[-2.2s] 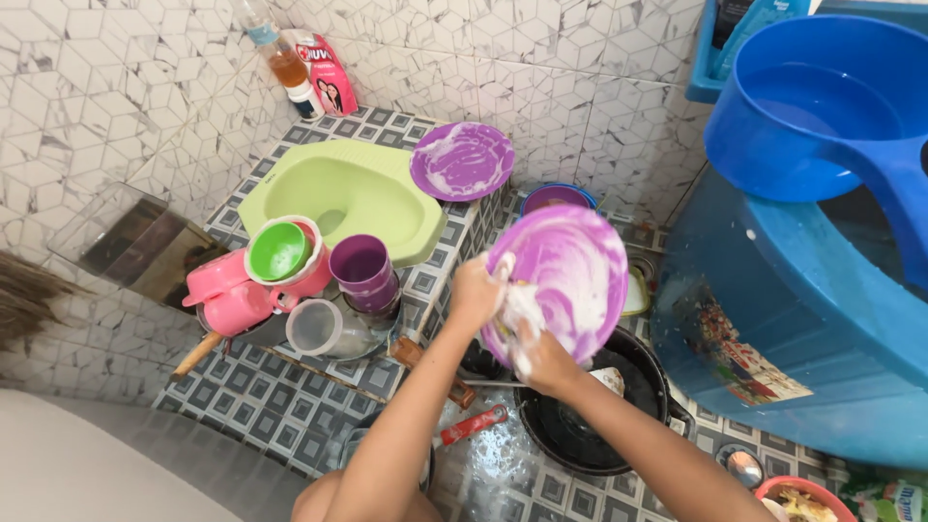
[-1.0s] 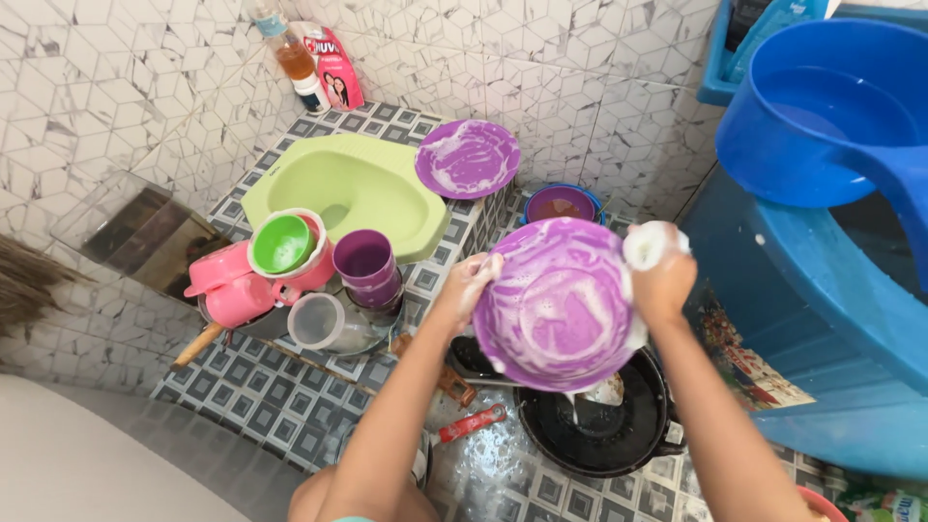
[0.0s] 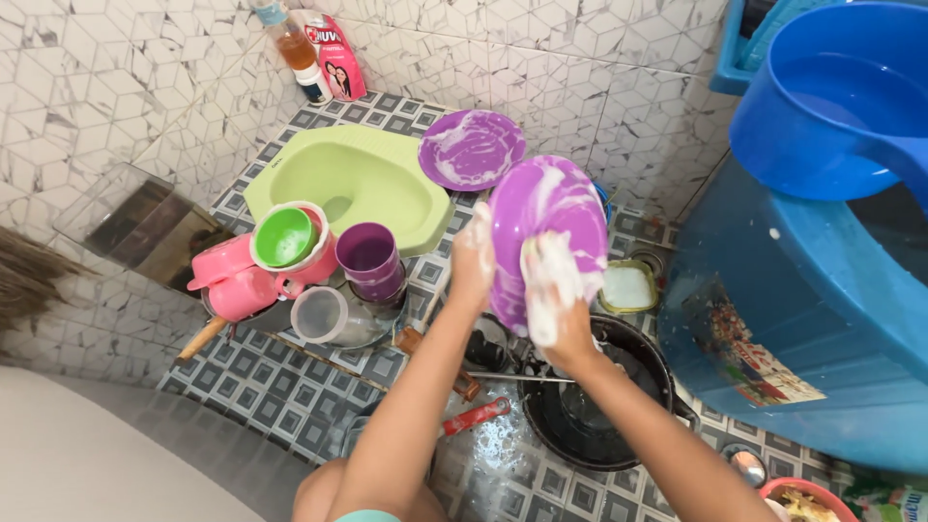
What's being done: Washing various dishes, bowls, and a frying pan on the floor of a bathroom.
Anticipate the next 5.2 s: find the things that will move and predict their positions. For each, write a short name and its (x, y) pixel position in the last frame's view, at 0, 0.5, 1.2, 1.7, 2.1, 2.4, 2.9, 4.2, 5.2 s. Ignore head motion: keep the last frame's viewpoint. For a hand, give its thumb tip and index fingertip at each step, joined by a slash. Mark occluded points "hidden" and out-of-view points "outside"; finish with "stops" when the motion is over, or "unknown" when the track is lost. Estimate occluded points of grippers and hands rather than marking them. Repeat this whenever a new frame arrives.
purple plastic plate: (548, 239) (550, 247) (520, 232) (570, 262) (574, 277) (586, 256) (518, 192) (464, 145) (464, 145)
soapy yellow sponge: (548, 270) (529, 255) (603, 279) (540, 259) (559, 259) (604, 303) (570, 246) (635, 299) (677, 317)
left hand: (480, 207)/(501, 242) (485, 220)/(504, 245) (431, 220)/(462, 219) (506, 241)/(516, 262) (503, 243)/(519, 256) (573, 280)/(565, 275) (483, 231)/(484, 215) (588, 243)/(555, 228) (583, 274)/(563, 263)
right hand: (551, 272)/(547, 241) (515, 291)/(512, 263) (602, 282)/(596, 264) (530, 293)/(531, 269) (545, 282)/(552, 259) (625, 261)/(592, 256) (563, 213)/(559, 219) (622, 270)/(618, 267) (663, 290)/(661, 290)

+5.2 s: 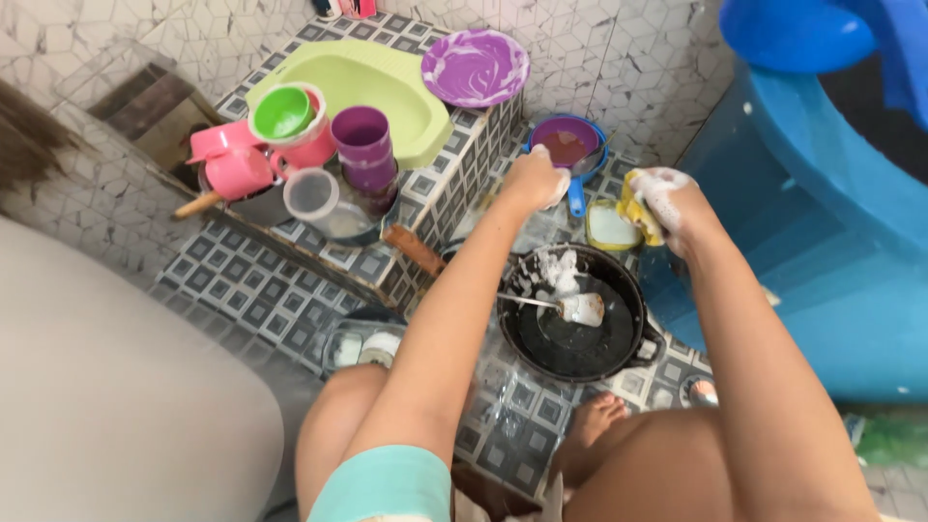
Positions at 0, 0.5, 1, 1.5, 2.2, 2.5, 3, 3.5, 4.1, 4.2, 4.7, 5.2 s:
soapy yellow sponge: (639, 207) (587, 170) (559, 186) (574, 190) (562, 188) (560, 195) (553, 197) (538, 204) (532, 224) (533, 226) (526, 199) (525, 238)
purple plastic bowl: (566, 145) (566, 145) (548, 140) (550, 150) (543, 148) (534, 153) (522, 147) (514, 160) (509, 181) (510, 187) (500, 199) (504, 202)
purple plastic bowl: hidden hidden hidden hidden hidden hidden hidden hidden (521, 187) (524, 192) (514, 192) (504, 230)
left hand: (559, 170)/(542, 164) (531, 148)/(525, 148) (539, 162)/(542, 165) (551, 152)/(555, 154) (550, 163)/(551, 161) (548, 170)/(547, 171) (545, 168)/(541, 161) (524, 195)/(526, 185) (515, 192)/(518, 187) (513, 189)/(515, 188) (492, 184)/(492, 186) (502, 184)/(500, 183)
right hand: (630, 180)/(628, 184) (589, 154)/(581, 149) (561, 168)/(556, 172) (576, 174)/(569, 176) (565, 158)/(560, 169) (556, 172)/(550, 177) (551, 174)/(561, 157) (532, 182)/(545, 162) (523, 200)/(548, 186) (526, 203)/(548, 188) (510, 205)/(539, 161) (517, 220)/(539, 210)

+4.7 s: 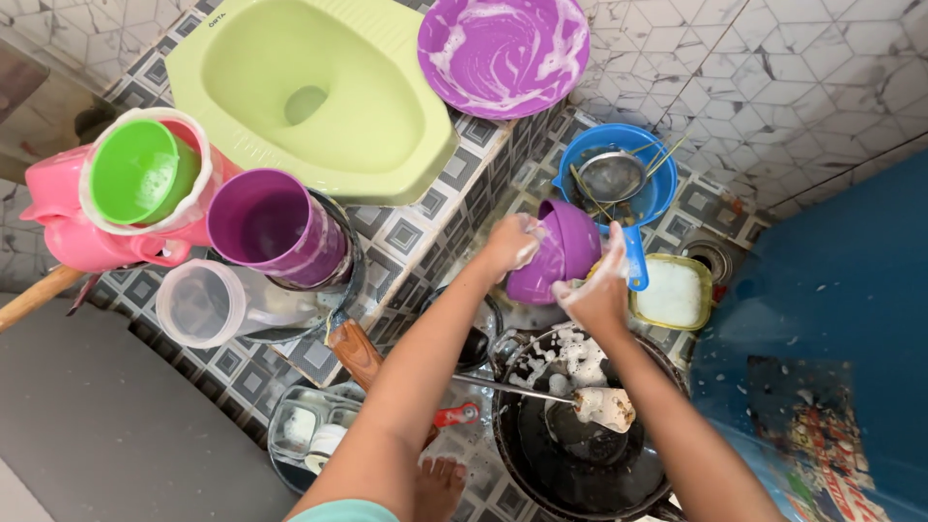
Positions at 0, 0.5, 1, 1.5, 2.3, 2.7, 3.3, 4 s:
soapy yellow sponge: (592, 278) (578, 315) (678, 277) (693, 271) (707, 191) (688, 206) (763, 242) (591, 230)
purple plastic bowl: (551, 254) (555, 253) (579, 213) (610, 210) (639, 240) (649, 223) (671, 282) (572, 252)
purple plastic bowl: (573, 244) (550, 285) (565, 284) stops
left hand: (543, 232)/(541, 230) (557, 229)/(555, 222) (556, 167)/(557, 179) (597, 169)/(601, 175) (640, 187)/(624, 204) (648, 172)/(631, 190) (614, 215)/(610, 234) (566, 196)/(558, 216)
right hand: (564, 281)/(623, 221) (571, 292)/(606, 269) (654, 272)/(695, 242) (679, 268)/(697, 254) (694, 191)/(693, 168) (711, 201)/(710, 163) (758, 192)/(737, 191) (580, 247)/(593, 202)

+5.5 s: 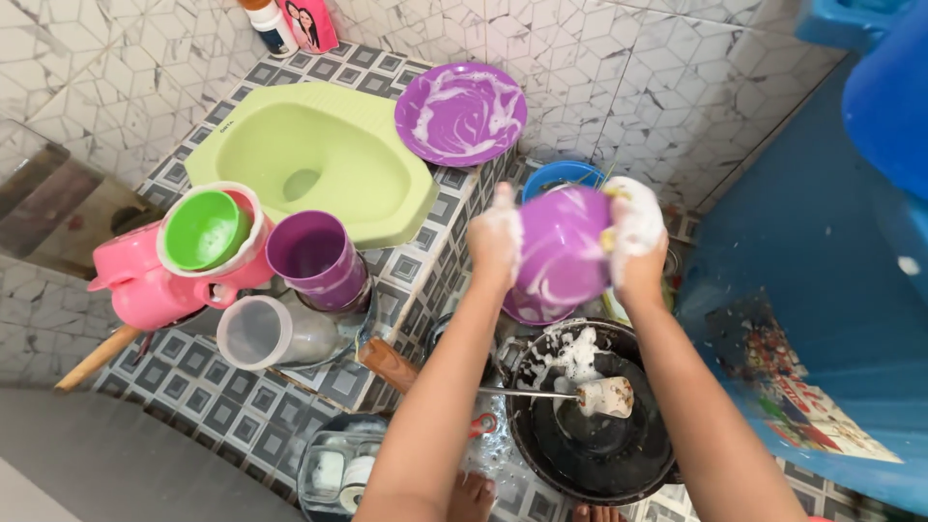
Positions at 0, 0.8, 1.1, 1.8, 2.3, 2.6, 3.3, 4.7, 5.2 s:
soapy yellow sponge: (621, 220) (553, 250) (550, 224) (602, 244) (550, 254) (547, 245) (546, 261) (534, 246) (517, 272)
purple plastic bowl: (561, 246) (541, 221) (549, 217) (535, 250) (574, 232) (584, 237) (581, 232) (574, 206) (539, 205)
left hand: (513, 187)/(522, 227) (460, 200)/(495, 223) (460, 202)/(493, 220) (502, 211)/(520, 218) (527, 200)/(534, 188) (525, 201)/(529, 197) (534, 199)/(536, 189) (522, 179)/(524, 160) (500, 176)/(499, 159)
right hand: (618, 202)/(612, 192) (538, 265)/(535, 230) (525, 243)/(517, 214) (582, 238)/(595, 224) (555, 273)/(546, 254) (556, 278)/(542, 251) (560, 271)/(557, 268) (512, 255)/(511, 239) (501, 285)/(506, 240)

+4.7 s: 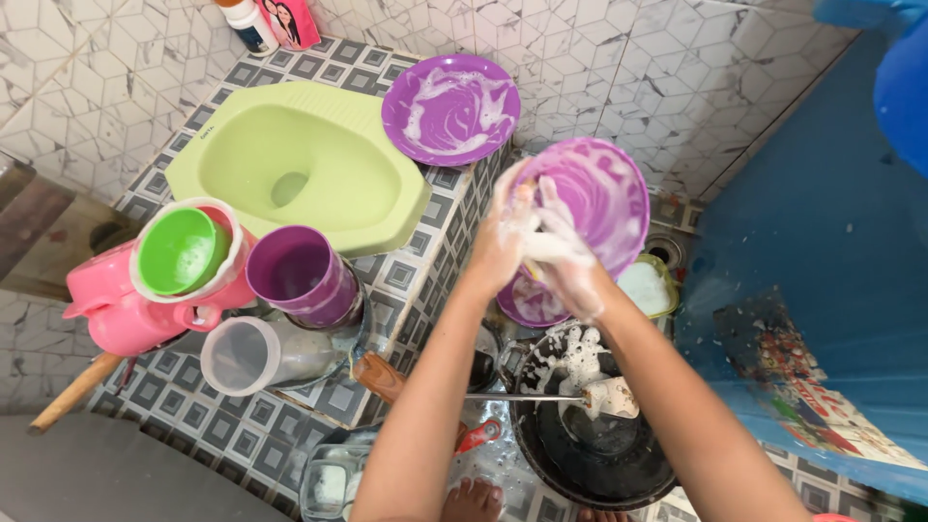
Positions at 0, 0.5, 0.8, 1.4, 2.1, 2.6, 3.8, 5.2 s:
soapy yellow sponge: (539, 249) (522, 278) (556, 264) (554, 263) (564, 252) (607, 174) (493, 192) (561, 221)
purple plastic bowl: (581, 207) (545, 206) (578, 206) (574, 202) (563, 185) (556, 209) (458, 107) (465, 87)
purple plastic bowl: (534, 297) (534, 297) (534, 297) (534, 297) (534, 297) (534, 297) (534, 297) (500, 229)
left hand: (526, 180)/(528, 158) (502, 177)/(500, 157) (549, 203)/(528, 164) (527, 202)/(503, 170) (528, 207)/(504, 186) (493, 211)/(494, 173) (453, 134)/(463, 143) (512, 211)/(480, 194)
right hand: (516, 260)/(514, 242) (505, 292)/(509, 244) (528, 277)/(530, 256) (537, 272)/(534, 248) (536, 273)/(544, 241) (606, 213)/(614, 191) (492, 166)/(490, 178) (561, 230)/(568, 201)

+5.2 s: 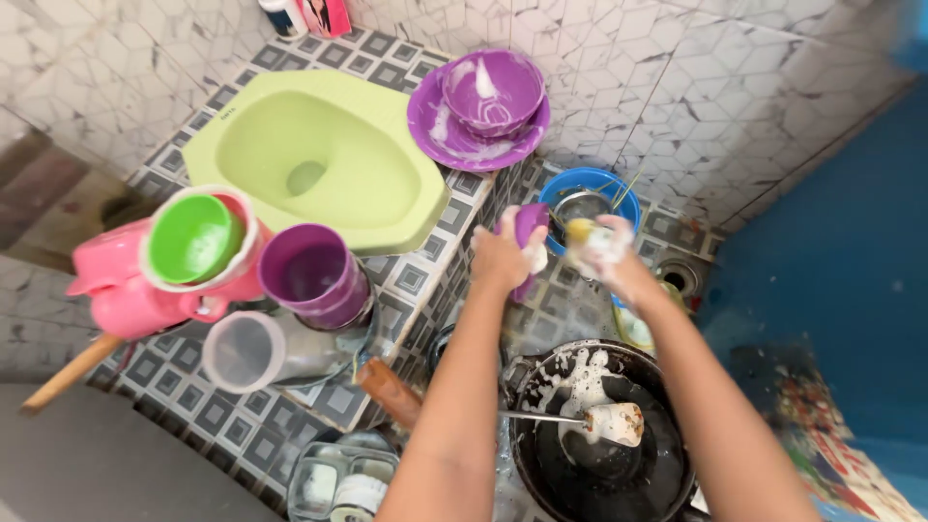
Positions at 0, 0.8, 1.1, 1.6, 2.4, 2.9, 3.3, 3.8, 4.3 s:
soapy yellow sponge: (590, 241) (531, 305) (529, 296) (551, 292) (537, 303) (542, 298) (571, 266) (565, 266) (530, 279)
purple plastic bowl: (528, 246) (555, 236) (554, 238) (538, 253) (568, 229) (568, 232) (570, 216) (603, 199) (579, 212)
left hand: (540, 227)/(508, 206) (552, 214)/(540, 190) (550, 214)/(538, 191) (533, 216)/(525, 196) (526, 210)/(522, 192) (538, 216)/(527, 192) (541, 215)/(519, 193) (557, 212)/(517, 167) (540, 196)/(518, 152)
right hand: (590, 251)/(599, 221) (524, 320)/(522, 280) (521, 313)/(517, 282) (538, 311)/(529, 285) (532, 315)/(531, 272) (519, 322)/(524, 284) (553, 299)/(542, 269) (551, 291)/(547, 258) (540, 280)/(534, 241)

